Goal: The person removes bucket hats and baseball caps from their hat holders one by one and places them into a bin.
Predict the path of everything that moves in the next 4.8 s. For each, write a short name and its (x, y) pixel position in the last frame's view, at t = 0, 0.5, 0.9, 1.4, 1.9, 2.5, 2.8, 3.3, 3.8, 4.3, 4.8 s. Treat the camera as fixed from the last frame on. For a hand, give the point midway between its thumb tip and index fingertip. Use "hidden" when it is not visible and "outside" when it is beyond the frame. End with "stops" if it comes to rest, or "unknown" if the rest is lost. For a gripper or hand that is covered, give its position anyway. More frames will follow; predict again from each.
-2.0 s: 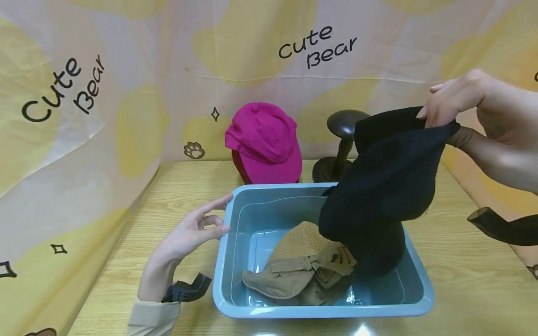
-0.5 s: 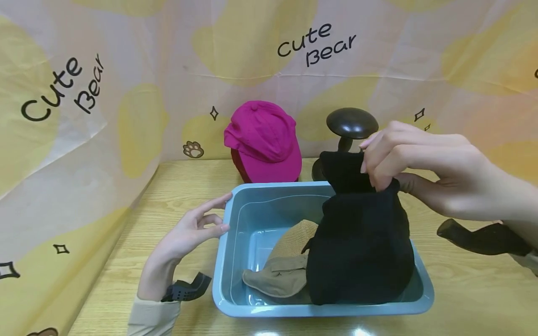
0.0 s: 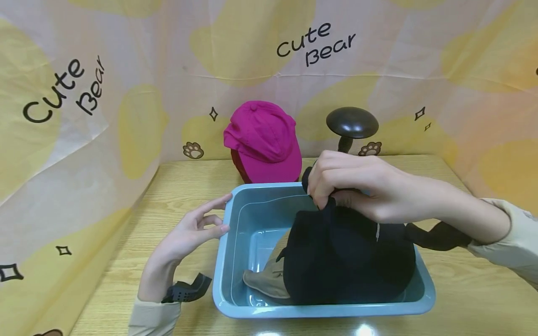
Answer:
black baseball cap with white R: (348, 247) (341, 258) (336, 258) (331, 258) (330, 257) (324, 254) (321, 257) (319, 259) (316, 261) stops

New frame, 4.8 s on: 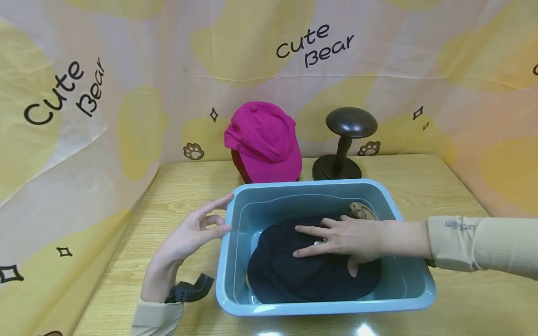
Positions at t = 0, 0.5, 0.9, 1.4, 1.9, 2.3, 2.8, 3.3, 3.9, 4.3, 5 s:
right hand: (320, 268) (328, 259) (325, 241) (319, 219) (317, 201) (309, 183) (297, 167) (280, 146) (265, 121) (257, 111) (246, 106)

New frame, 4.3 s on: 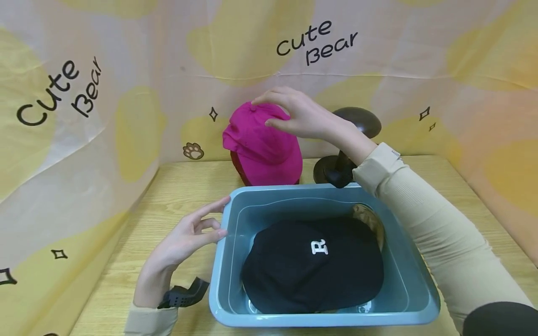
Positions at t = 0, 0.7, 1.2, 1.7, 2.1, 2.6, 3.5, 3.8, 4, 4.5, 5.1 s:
bright pink baseball cap: (265, 144) (265, 144) (265, 144) (263, 143) (263, 144) (262, 144) (263, 141) (265, 139) (265, 139) (264, 134) (266, 122)
right hand: (256, 114) (245, 108) (244, 106) (246, 107) (247, 110) (248, 107) (258, 99) (262, 97) (263, 95) (265, 87) (270, 74)

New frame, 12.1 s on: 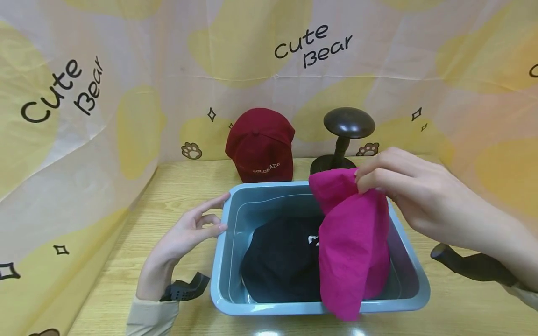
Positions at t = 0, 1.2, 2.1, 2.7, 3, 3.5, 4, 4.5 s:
bright pink baseball cap: (353, 243) (320, 248) (309, 252) (308, 254) (307, 256) (307, 258) stops
right hand: (371, 189) (293, 202) (275, 236) (271, 249) (269, 254) (267, 264) (267, 257) (268, 231)

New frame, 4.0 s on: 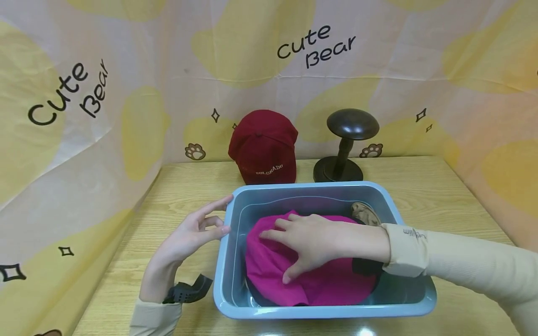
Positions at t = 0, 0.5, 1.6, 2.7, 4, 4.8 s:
right hand: (268, 259) (269, 234) (265, 188) (253, 149) (251, 131) (251, 134)

